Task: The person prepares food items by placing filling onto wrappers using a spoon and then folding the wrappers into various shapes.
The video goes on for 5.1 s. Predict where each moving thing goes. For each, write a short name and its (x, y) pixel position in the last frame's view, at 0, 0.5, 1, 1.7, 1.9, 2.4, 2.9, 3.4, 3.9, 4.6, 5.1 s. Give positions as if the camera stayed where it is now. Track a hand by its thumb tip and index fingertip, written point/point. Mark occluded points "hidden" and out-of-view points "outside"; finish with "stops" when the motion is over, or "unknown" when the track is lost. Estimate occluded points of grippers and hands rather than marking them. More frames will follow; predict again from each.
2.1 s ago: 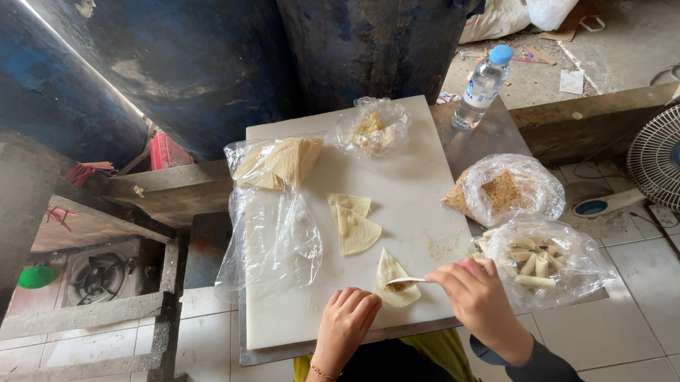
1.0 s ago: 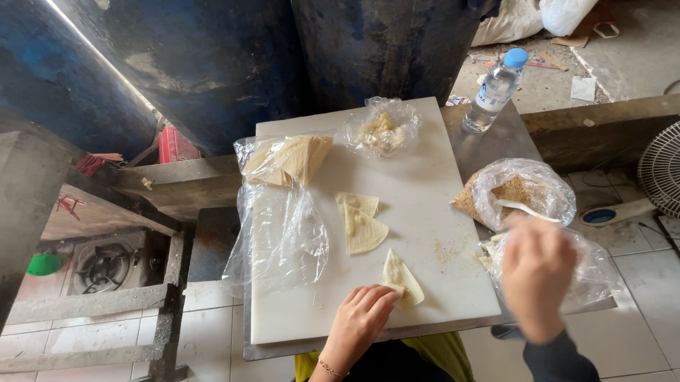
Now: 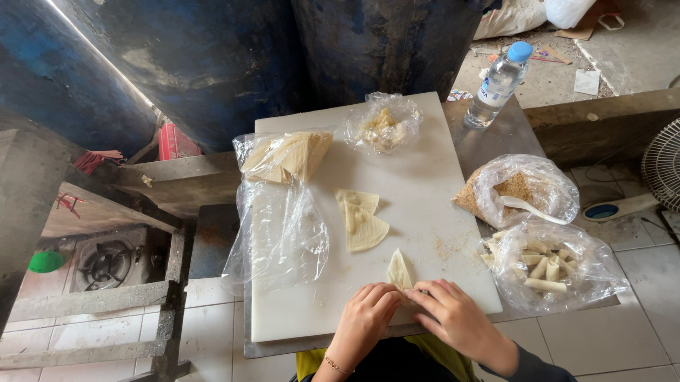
triangular pastry wrapper: (399, 278) (403, 277) (401, 274) (400, 267) (400, 268) (400, 265) (399, 261) (394, 263) (402, 260) (417, 267) (558, 260)
left hand: (397, 305)/(397, 298) (393, 286)/(392, 284) (399, 295)/(396, 285) (395, 283)/(398, 278) (395, 282)/(397, 277) (390, 286)/(397, 275) (390, 281)/(395, 266) (393, 277)/(393, 260) (388, 280)/(393, 251) (410, 276)/(410, 266) (365, 276)/(365, 251)
right hand: (420, 317)/(410, 290) (415, 293)/(410, 284) (412, 283)/(410, 273) (410, 282)/(406, 270) (411, 286)/(405, 273) (413, 282)/(403, 266) (411, 279)/(402, 262) (406, 271)/(400, 257) (414, 260)/(413, 236) (422, 276)/(421, 260) (575, 268)/(589, 231)

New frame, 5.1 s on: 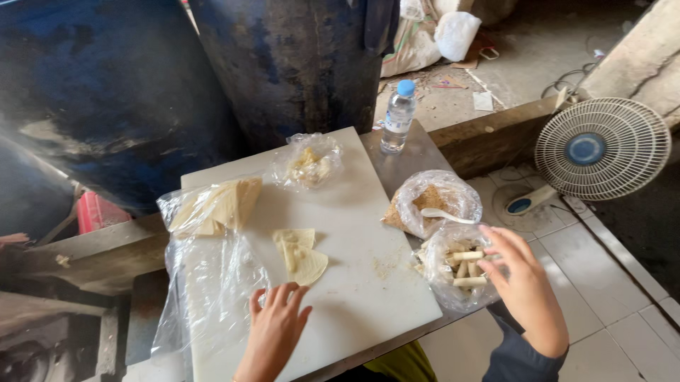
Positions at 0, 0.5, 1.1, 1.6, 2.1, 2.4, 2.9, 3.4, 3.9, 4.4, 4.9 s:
white plastic spoon: (445, 215) (445, 215) (453, 206) (458, 207) (460, 206) (441, 241) (361, 307) (347, 324) (433, 220) stops
triangular pastry wrapper: (305, 265) (313, 264) (337, 321) (335, 322) stops
left hand: (309, 309)/(305, 284) (297, 294)/(303, 281) (321, 350)/(324, 343) (328, 346)/(322, 339) (323, 344)/(321, 338) (323, 346)/(320, 343) (323, 345)/(320, 342) (323, 346)/(320, 340) (325, 347)/(322, 325) (324, 348)/(326, 330) (323, 355)/(330, 337)
right hand: (479, 260)/(482, 226) (460, 219)/(456, 207) (465, 204)/(460, 201) (479, 202)/(471, 203) (487, 204)/(479, 203) (474, 233)/(464, 233) (380, 295)/(373, 293) (372, 331)/(358, 326) (447, 223)/(444, 219) (366, 336)/(359, 325) (348, 342)/(338, 324)

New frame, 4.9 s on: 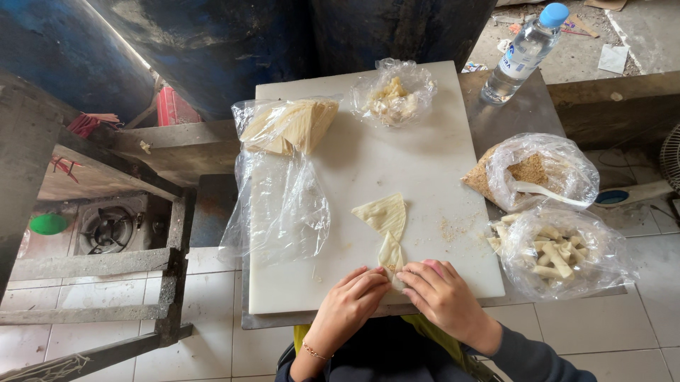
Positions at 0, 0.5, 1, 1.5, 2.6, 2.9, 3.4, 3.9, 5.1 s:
triangular pastry wrapper: (392, 267) (392, 265) (391, 254) (386, 247) (387, 248) (385, 248) (386, 247) (386, 246) (389, 257)
left hand: (379, 297)/(390, 284) (385, 283)/(384, 277) (380, 265)/(382, 251) (380, 264)/(381, 256) (376, 273)/(378, 262) (372, 270)/(378, 258) (375, 261)/(380, 248) (376, 258)/(382, 245) (385, 265)/(380, 238)
right hand: (406, 293)/(399, 273) (406, 291)/(399, 273) (398, 254)/(398, 247) (395, 262)/(389, 253) (400, 271)/(391, 252) (399, 268)/(389, 251) (396, 261)/(388, 242) (393, 252)/(389, 239) (394, 266)/(393, 243)

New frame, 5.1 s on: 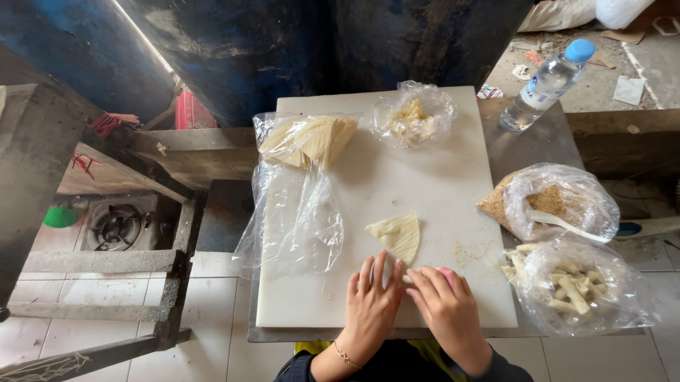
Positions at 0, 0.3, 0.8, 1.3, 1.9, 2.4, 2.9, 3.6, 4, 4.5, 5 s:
white plastic spoon: (563, 224) (563, 224) (563, 224) (573, 212) (566, 210) (591, 209) (579, 223) (426, 284) (418, 285) (417, 283) (510, 258)
triangular pastry wrapper: (406, 279) (508, 274) hidden hidden hidden hidden hidden hidden hidden hidden hidden
triangular pastry wrapper: (398, 233) (398, 233) (420, 251) (427, 296) (405, 285) stops
left hand: (401, 287)/(398, 259) (405, 285)/(403, 261) (412, 278)/(412, 270) (397, 308)/(401, 302) (377, 286)/(376, 280) (380, 299)/(383, 292) (383, 303)/(384, 296) (385, 305)/(384, 299) (385, 305)/(384, 301) (384, 306)/(385, 288) (391, 312)/(399, 297)
right hand: (411, 289)/(412, 266) (517, 291)/(518, 280) (621, 270)/(628, 258) (606, 219)/(602, 213) (598, 214)/(591, 206) (626, 217)/(615, 209) (632, 239)/(619, 232) (458, 288)/(450, 278) (457, 294)/(445, 285) (456, 293)/(446, 284) (561, 268)/(546, 263)

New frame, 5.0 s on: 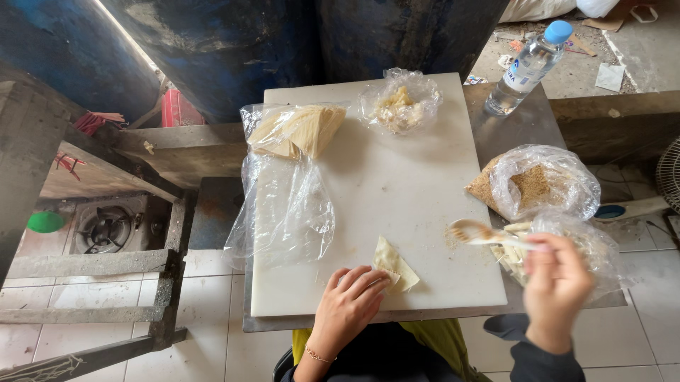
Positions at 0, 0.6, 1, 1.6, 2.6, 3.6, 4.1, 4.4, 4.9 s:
white plastic spoon: (494, 237) (555, 197) stops
triangular pastry wrapper: (394, 268) (393, 268) (388, 265) (388, 267) (386, 260) (383, 251) (396, 273) (396, 267) (398, 267)
left hand: (380, 294)/(388, 278) (380, 295)/(389, 281) (381, 296)/(386, 283) (383, 297)/(386, 284) (383, 286)/(382, 280) (376, 276)/(369, 269) (395, 295)/(389, 289) (391, 284)/(389, 282) (393, 289)/(391, 285)
right hand: (542, 243)/(528, 240) (550, 222)/(560, 205) (414, 288)/(410, 274) (401, 298)/(401, 275) (401, 282)/(397, 259) (392, 257)/(393, 248) (401, 291)/(404, 284) (401, 284)/(402, 279) (408, 285)/(400, 277)

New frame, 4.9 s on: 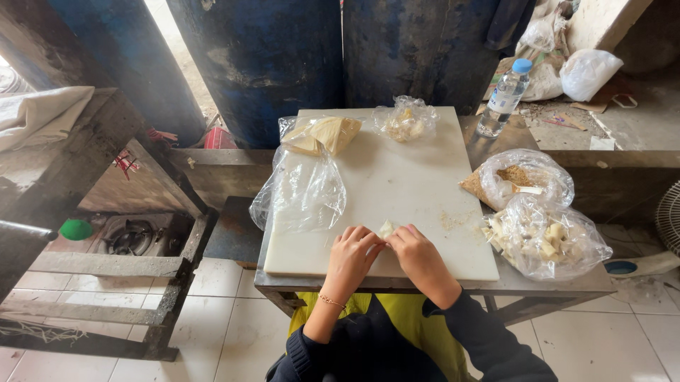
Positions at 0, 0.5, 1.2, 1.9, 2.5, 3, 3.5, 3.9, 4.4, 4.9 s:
triangular pastry wrapper: (387, 231) (383, 232) (382, 234) (390, 232) (391, 219) (492, 214) hidden hidden hidden hidden
clear plastic bag of finished rolls: (545, 238) (545, 238) (545, 238) (545, 238) (545, 238) (545, 238) (548, 249) (552, 220) (553, 244) (538, 241)
left hand: (382, 247)/(380, 243) (379, 246)/(379, 239) (376, 248)/(380, 233) (386, 242)/(384, 223) (382, 221)/(389, 212) (454, 224)/(450, 209) (529, 225)/(513, 187) (506, 189)/(504, 174) (514, 235)/(518, 219) (500, 217)/(507, 198)
right hand: (395, 247)/(388, 240) (387, 247)/(384, 237) (394, 238)/(384, 231) (414, 236)/(408, 210) (441, 225)/(435, 204) (502, 222)/(502, 202) (588, 238)/(596, 216) (632, 221)/(642, 214) (641, 240)/(660, 230) (544, 240)/(536, 224)

